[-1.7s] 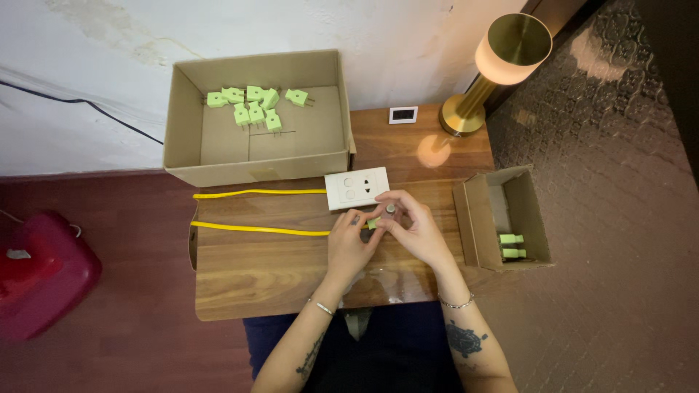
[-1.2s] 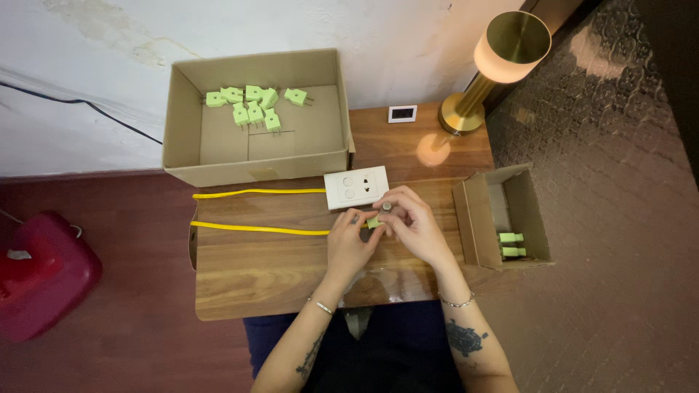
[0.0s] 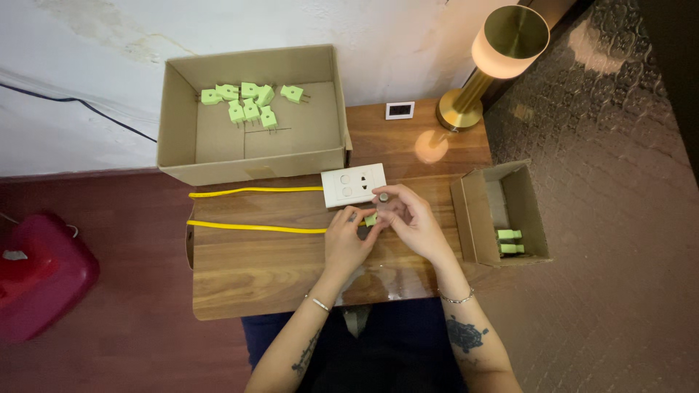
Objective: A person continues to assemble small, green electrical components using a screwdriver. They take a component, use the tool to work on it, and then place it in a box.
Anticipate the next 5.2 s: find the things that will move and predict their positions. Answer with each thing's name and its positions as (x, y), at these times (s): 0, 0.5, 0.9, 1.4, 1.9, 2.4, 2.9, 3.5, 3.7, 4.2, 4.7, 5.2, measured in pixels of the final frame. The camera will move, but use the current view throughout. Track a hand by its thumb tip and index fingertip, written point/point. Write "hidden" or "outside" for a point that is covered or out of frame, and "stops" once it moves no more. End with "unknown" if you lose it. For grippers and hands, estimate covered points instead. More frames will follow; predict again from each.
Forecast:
clear-handled screwdriver: (382, 203) (382, 207) (383, 203) (386, 207) (387, 207) (385, 206) (387, 206) (382, 205) (383, 207) (391, 203) (423, 197) (418, 181)
right hand: (377, 212)/(373, 192) (373, 216)/(376, 204) (373, 214)/(371, 190) (376, 215)/(377, 204) (374, 217)/(374, 191) (379, 211)/(373, 204) (374, 217)/(375, 193) (378, 211)/(369, 195) (371, 221)/(373, 196) (384, 207)/(382, 192) (422, 202)/(429, 196) (423, 206)/(420, 202)

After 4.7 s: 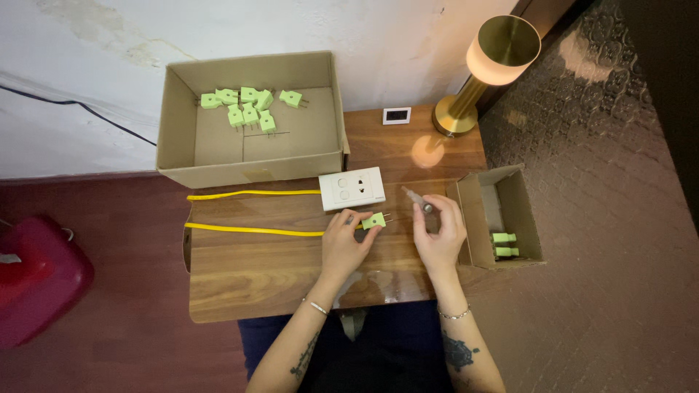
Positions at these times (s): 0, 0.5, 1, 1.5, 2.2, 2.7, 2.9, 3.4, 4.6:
clear-handled screwdriver: (418, 200) (414, 185) stops
left hand: (379, 227)/(370, 215) (380, 227)/(372, 216) (378, 229)/(372, 215) (376, 234)/(371, 217) (374, 247)/(372, 228) (365, 239)/(361, 227) (358, 235)/(359, 233) (359, 237)/(359, 234) (360, 242)/(360, 237)
right hand: (418, 205)/(424, 199) (419, 209)/(416, 205) (397, 220)/(390, 212) (398, 218)/(392, 209) (384, 230)/(383, 221) (375, 237)/(378, 224) (376, 238)/(377, 223) (374, 240)/(376, 222) (392, 219)/(383, 209)

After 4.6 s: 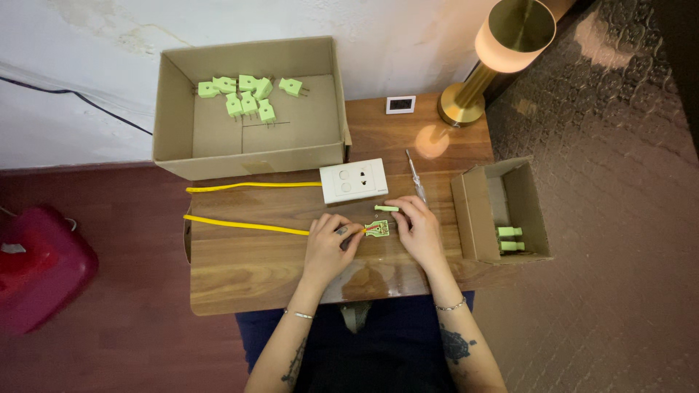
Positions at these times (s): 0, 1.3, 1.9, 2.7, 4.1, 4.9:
right hand: (394, 213)/(385, 203) (398, 212)/(397, 207) (403, 211)/(400, 210) (394, 225)/(393, 221) (403, 219)/(403, 216) (394, 237)/(395, 233)

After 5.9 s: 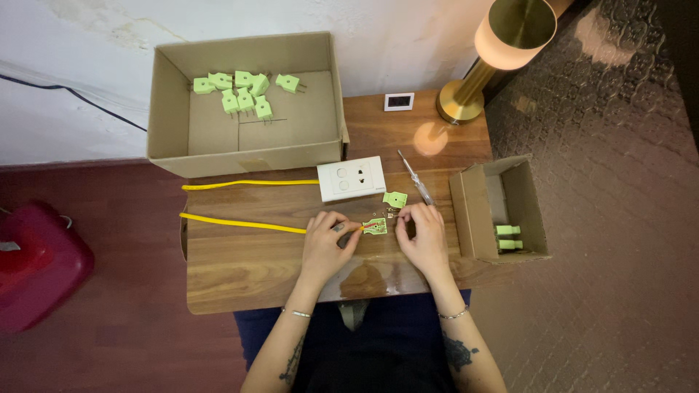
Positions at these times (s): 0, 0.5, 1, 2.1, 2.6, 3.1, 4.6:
left hand: (358, 233)/(359, 230) (358, 233)/(358, 228) (351, 234)/(353, 229) (346, 206)/(350, 204) (346, 211)/(349, 206) (372, 235)/(370, 221) (372, 234)/(371, 221)
right hand: (402, 223)/(401, 218) (386, 237)/(383, 221) (385, 236)/(383, 219) (385, 236)/(384, 220) (385, 236)/(384, 219) (390, 231)/(386, 219) (391, 230)/(391, 228)

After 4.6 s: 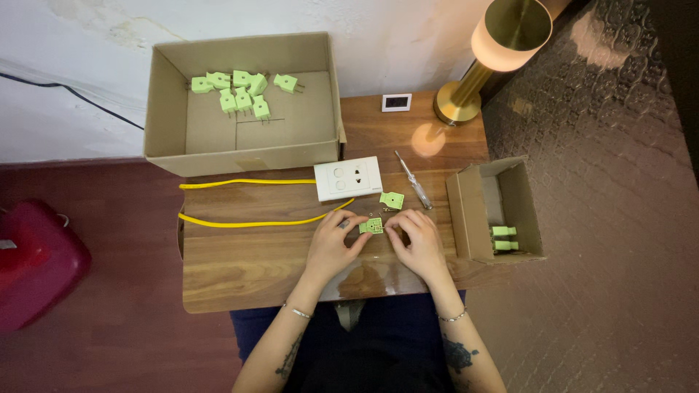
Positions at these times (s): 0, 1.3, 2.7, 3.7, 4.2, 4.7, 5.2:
right hand: (388, 230)/(387, 228) (396, 219)/(394, 217) (388, 222)/(387, 222) (381, 231)/(381, 223) (382, 229)/(381, 221) (397, 216)/(393, 198) (402, 211)/(399, 202)

